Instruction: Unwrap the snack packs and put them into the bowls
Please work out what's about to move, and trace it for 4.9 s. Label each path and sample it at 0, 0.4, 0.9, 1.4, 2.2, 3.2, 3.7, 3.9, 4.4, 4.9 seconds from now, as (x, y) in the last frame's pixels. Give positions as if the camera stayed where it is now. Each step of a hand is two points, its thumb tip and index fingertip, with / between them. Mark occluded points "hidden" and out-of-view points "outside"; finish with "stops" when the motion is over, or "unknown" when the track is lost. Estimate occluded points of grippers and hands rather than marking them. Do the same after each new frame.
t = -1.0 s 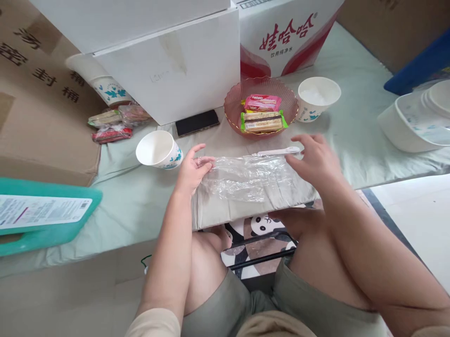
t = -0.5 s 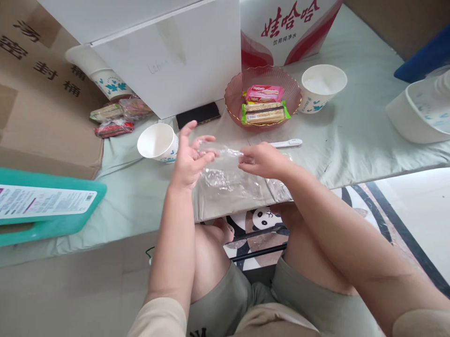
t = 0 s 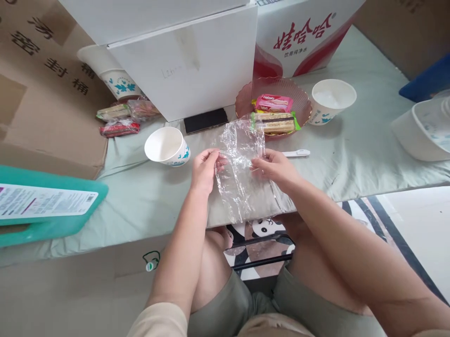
clear plastic wrap sheet: (241, 168) (245, 170) (236, 167) (227, 168) (237, 172) (243, 172) (244, 174) (250, 178) (248, 180) (246, 176)
left hand: (220, 150)/(219, 152) (236, 171)/(232, 173) (221, 155)/(217, 160) (204, 149)/(206, 153) (210, 154)/(202, 153) (222, 152)/(223, 147) (214, 155)/(215, 149) (237, 161)/(241, 155) (223, 172)/(238, 161) (252, 219)/(259, 213)
right hand: (250, 160)/(257, 162) (249, 172)/(253, 161) (251, 172)/(252, 159) (257, 177)/(252, 158) (266, 179)/(246, 163) (284, 191)/(257, 188) (280, 202)/(261, 188) (269, 187)/(257, 175) (277, 199)/(260, 195) (285, 200)/(259, 186)

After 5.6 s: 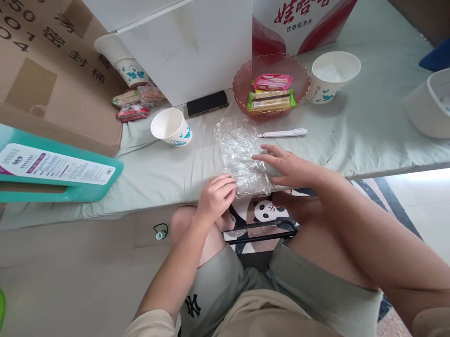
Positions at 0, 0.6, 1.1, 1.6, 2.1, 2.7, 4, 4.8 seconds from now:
clear plastic wrap sheet: (241, 157) (237, 162) (244, 151) (240, 146) (241, 149) (243, 161) (245, 159) (243, 141)
left hand: (233, 189)/(240, 189) (227, 186)/(227, 179) (226, 148)/(224, 149) (223, 153)/(222, 144) (234, 169)/(238, 167) (227, 164)/(226, 168) (227, 150)/(227, 154) (245, 144)/(242, 138)
right hand: (274, 177)/(251, 159) (252, 183)/(246, 183) (258, 145)/(262, 142) (263, 144)/(261, 142) (254, 162)/(254, 157) (257, 166)/(254, 154) (264, 142)/(263, 155) (257, 137)/(260, 136)

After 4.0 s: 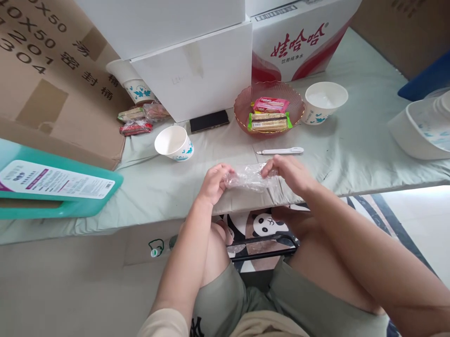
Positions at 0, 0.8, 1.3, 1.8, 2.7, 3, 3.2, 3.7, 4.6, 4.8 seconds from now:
clear plastic wrap sheet: (247, 177) (244, 162) (346, 61) hidden hidden hidden hidden hidden hidden hidden
clear plastic wrap sheet: (155, 110) (155, 110) (155, 110) (155, 110) (155, 110) (155, 110) (155, 110) (151, 119) (240, 151) (237, 160)
orange-pink snack pack: (155, 110) (155, 110) (155, 110) (155, 110) (155, 110) (155, 110) (155, 110) (178, 122) (239, 152) (236, 163)
left hand: (230, 167)/(230, 171) (247, 162)/(245, 156) (333, 72)/(335, 69) unknown
right hand: (266, 162)/(265, 173) (260, 157)/(262, 156) (269, 141)/(270, 140) (277, 136)/(277, 134) (234, 169)/(234, 172) (175, 144)/(177, 144) (134, 123)/(131, 117) (151, 122)/(142, 116) (233, 139)/(234, 139) (240, 151)/(241, 146)

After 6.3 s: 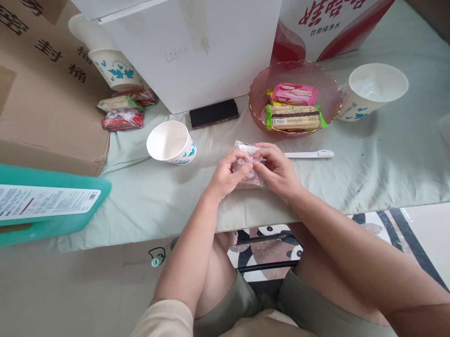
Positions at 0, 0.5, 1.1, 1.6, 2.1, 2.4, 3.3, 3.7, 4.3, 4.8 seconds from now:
clear plastic wrap sheet: (247, 163) (233, 158) (229, 150) (231, 152) (220, 152) (215, 149) (247, 164) (243, 165) (246, 167) (243, 179)
orange-pink snack pack: (247, 168) (233, 162) (230, 152) (231, 154) (223, 155) (219, 152) (246, 164) (243, 166) (249, 170) (247, 173)
white utility knife: (307, 154) (307, 154) (253, 162) (244, 156) (238, 165) (252, 173) (294, 159) (306, 159) stops
left hand: (254, 166)/(247, 161) (231, 149)/(227, 150) (238, 148)/(221, 143) (234, 148)/(225, 146) (216, 147)/(208, 143) (207, 148)/(202, 143) (230, 154)/(216, 143) (222, 159)/(220, 160) (215, 175)/(209, 164) (212, 178)/(209, 165)
right hand: (253, 164)/(252, 162) (306, 161)/(300, 151) (257, 174)/(256, 178) (249, 169)/(248, 180) (245, 176)/(252, 192) (262, 184)/(267, 198) (296, 165)/(287, 152) (285, 171)/(278, 173) (276, 180)/(266, 171) (268, 205)/(258, 206)

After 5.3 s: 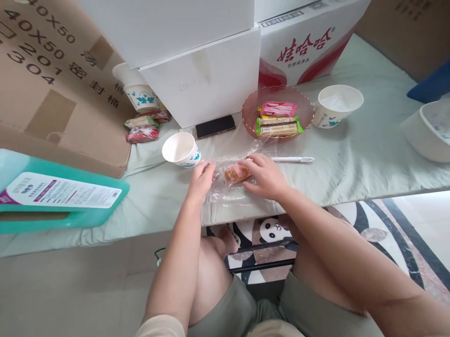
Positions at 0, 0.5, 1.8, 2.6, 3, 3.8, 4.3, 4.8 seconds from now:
clear plastic wrap sheet: (232, 183) (231, 189) (245, 184) (227, 185) (236, 178) (243, 182) (251, 173) (253, 169)
orange-pink snack pack: (238, 172) (237, 180) (251, 96) (248, 109) stops
left hand: (216, 164)/(216, 167) (209, 158)/(207, 167) (212, 153)/(211, 158) (197, 157)/(196, 163) (205, 152)/(199, 159) (202, 148)/(201, 155) (220, 156)/(219, 159) (212, 155)/(207, 158)
right hand: (246, 181)/(238, 165) (241, 184)/(233, 167) (242, 92)/(251, 99) (244, 177)/(239, 172) (256, 164)/(255, 157) (267, 162)/(270, 160) (283, 149)/(288, 150) (285, 148)/(290, 147)

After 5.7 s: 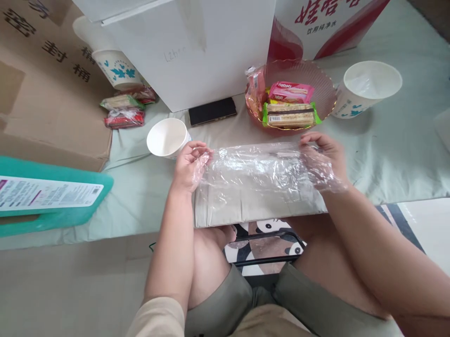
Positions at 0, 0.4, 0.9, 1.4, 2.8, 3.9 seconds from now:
left hand: (213, 156)/(204, 151) (206, 155)/(198, 142) (207, 150)/(198, 146) (211, 151)/(209, 148) (212, 167)/(210, 142) (255, 163)/(249, 165)
right hand: (300, 146)/(301, 146) (293, 146)/(299, 138) (298, 142)/(305, 138) (304, 148)/(306, 146) (306, 152)/(306, 139) (266, 158)/(272, 162)

